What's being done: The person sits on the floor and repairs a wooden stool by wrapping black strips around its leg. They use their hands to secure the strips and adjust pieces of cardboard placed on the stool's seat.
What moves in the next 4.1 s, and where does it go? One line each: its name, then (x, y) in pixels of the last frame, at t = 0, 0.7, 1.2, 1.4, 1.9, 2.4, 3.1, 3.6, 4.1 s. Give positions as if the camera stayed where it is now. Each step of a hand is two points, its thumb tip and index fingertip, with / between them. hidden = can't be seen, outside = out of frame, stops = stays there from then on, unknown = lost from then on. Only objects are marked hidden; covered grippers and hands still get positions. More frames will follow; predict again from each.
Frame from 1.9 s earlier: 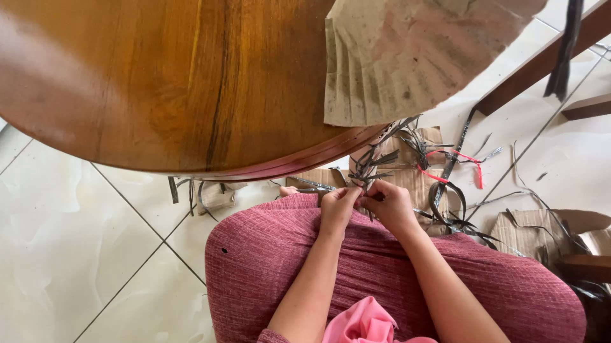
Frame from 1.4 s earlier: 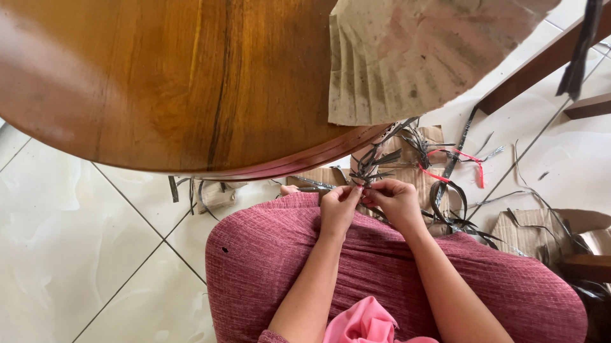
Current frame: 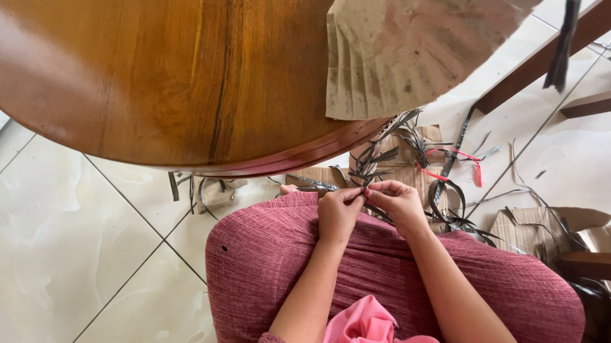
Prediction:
black plastic strip: (365, 190) (365, 191) (366, 187) (367, 184) (373, 179) stops
left hand: (364, 196)/(364, 185) (364, 195)/(363, 189) (360, 194)/(361, 191) (357, 191)/(357, 188) (359, 190)/(356, 187) (375, 201)/(358, 189) (374, 186)/(348, 184) (366, 202)/(355, 192) (368, 186)/(362, 189)
right hand: (365, 194)/(370, 187) (364, 192)/(372, 178) (371, 185)/(374, 186) (375, 182)/(378, 186) (391, 172)/(394, 175) (395, 171)/(398, 175) (391, 176)/(393, 180) (398, 170)/(401, 174) (393, 173)/(396, 178)

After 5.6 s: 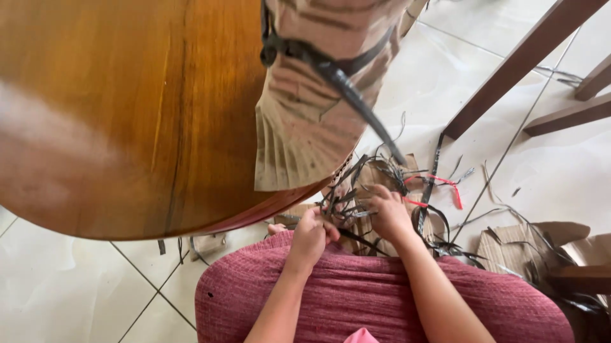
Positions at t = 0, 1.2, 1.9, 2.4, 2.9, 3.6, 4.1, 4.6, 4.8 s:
round-seat wooden stool with backrest posts: (158, 100) (158, 100) (127, 45) (113, 40) (114, 46) (114, 38) (138, 51) (194, 62) (250, 67)
black plastic strip: (349, 212) (328, 207) (328, 207) (328, 207) (328, 207) hidden hidden hidden hidden
left hand: (323, 231)/(334, 216) (306, 230)/(309, 210) (192, 201)/(219, 211) (147, 185)/(174, 208) (129, 178)/(157, 189) (205, 181)/(203, 161) (230, 190)/(208, 173) (237, 199)/(241, 192) (223, 206)/(224, 195)
right hand: (373, 216)/(369, 209) (370, 201)/(362, 189) (311, 142)/(310, 120) (260, 149)/(267, 139) (242, 151)/(254, 135) (335, 56)/(308, 68) (347, 65)/(332, 77) (361, 108)/(359, 125) (384, 135)/(381, 156)

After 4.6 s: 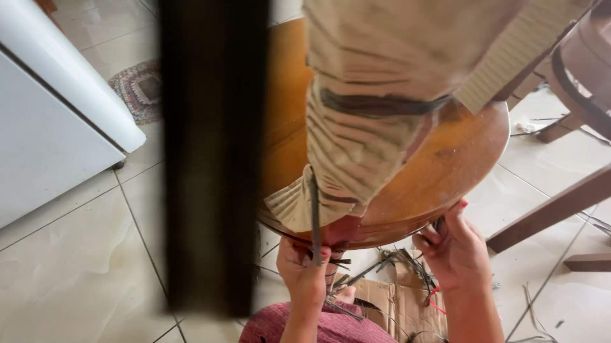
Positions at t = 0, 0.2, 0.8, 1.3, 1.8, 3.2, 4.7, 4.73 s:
round-seat wooden stool with backrest posts: (344, 138) (391, 153) (403, 147) (383, 140) (350, 142) (294, 141) (279, 154) (279, 154)
left hand: (325, 248)/(320, 242) (327, 250)/(316, 241) (307, 252)/(303, 227) (377, 293)/(364, 283) (415, 274)/(425, 282) (285, 273)/(291, 256) outside outside
right hand: (456, 202)/(449, 215) (469, 229)/(462, 245) (459, 261)/(436, 261) (419, 267)/(414, 291) (429, 261)/(445, 243) (372, 286)/(389, 270) outside outside

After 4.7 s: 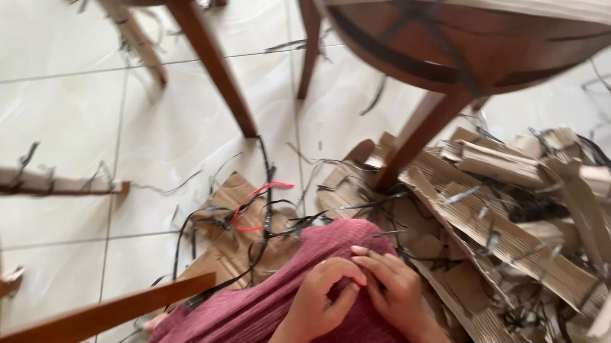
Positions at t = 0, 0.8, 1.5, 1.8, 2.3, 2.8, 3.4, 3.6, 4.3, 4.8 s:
corrugated cardboard piece: (453, 233) (453, 233) (420, 236) (395, 212) outside outside outside outside outside (113, 297)
black plastic strip: hidden hidden hidden hidden (167, 312) (177, 275) (169, 280) (174, 269) (186, 237) hidden
left hand: (351, 282)/(360, 283) (361, 242)/(365, 253) (367, 239)/(370, 252) (345, 251)/(353, 254) (175, 302)/(163, 290) (171, 284)/(158, 267) (177, 285)/(123, 277) (178, 281)/(156, 269) (185, 320)/(178, 319) (240, 294)/(231, 278)
right hand: (365, 271)/(354, 259) (436, 226)/(465, 189) (426, 235)/(418, 219) (382, 225)/(376, 207) (162, 298)/(148, 298) (172, 255)/(164, 239) (175, 252)/(161, 246) (185, 240)/(167, 234) (188, 225)/(177, 224) (137, 266)/(119, 275)

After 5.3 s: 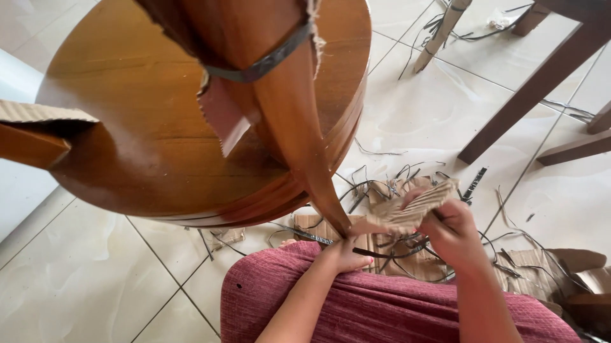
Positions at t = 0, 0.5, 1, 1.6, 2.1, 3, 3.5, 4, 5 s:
corrugated cardboard piece: (406, 214) (418, 213) (352, 242) (359, 226) (329, 208) (332, 217) (334, 220) (333, 219) (326, 202)
black plastic strip: hidden hidden hidden (387, 188) (345, 214) (404, 211) (348, 181) (327, 200) (282, 240)
left hand: (376, 262)/(358, 242) (383, 260)/(371, 223) (355, 262)/(349, 256) (348, 264)/(340, 257) (341, 231)/(309, 202) (325, 216)/(309, 197) (331, 216)/(296, 188) (329, 205)/(308, 181) (312, 223)/(308, 224)
right hand: (412, 207)/(402, 216) (454, 216)/(436, 208) (380, 223)/(383, 232) (378, 211)/(375, 222) (348, 211)/(349, 181) (406, 203)/(389, 190) (355, 187)/(350, 181) (333, 178)/(328, 164) (319, 213)/(339, 188)

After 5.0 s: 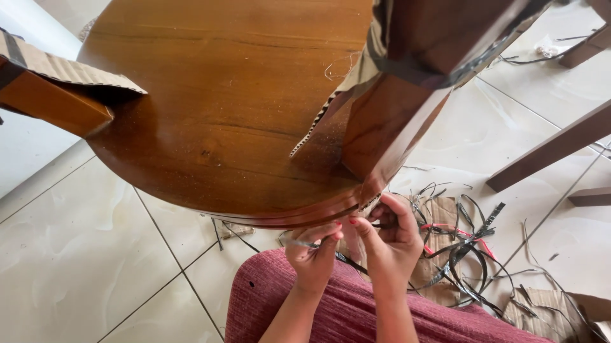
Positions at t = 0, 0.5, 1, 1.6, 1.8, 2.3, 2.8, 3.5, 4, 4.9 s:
black plastic strip: (310, 242) (333, 237) (356, 222) (374, 235) (366, 250) (370, 235) (379, 232) (368, 223) (383, 202) (374, 213)
left hand: (343, 229)/(340, 229) (350, 225)/(354, 228) (369, 231)/(360, 226) (365, 232)/(375, 220) (371, 232)/(374, 223) (372, 239)/(377, 235) (365, 241)/(369, 240) (325, 220)/(317, 214) (320, 215)/(312, 202) (360, 224)/(361, 227)
right hand: (354, 220)/(380, 197) (355, 216)/(377, 209) (367, 214)/(378, 210) (359, 263)/(350, 257) (377, 257)/(374, 240) (376, 233)/(378, 222) (372, 242)/(382, 230) (393, 229)/(379, 231) (405, 192)/(391, 204) (413, 198)/(399, 204)

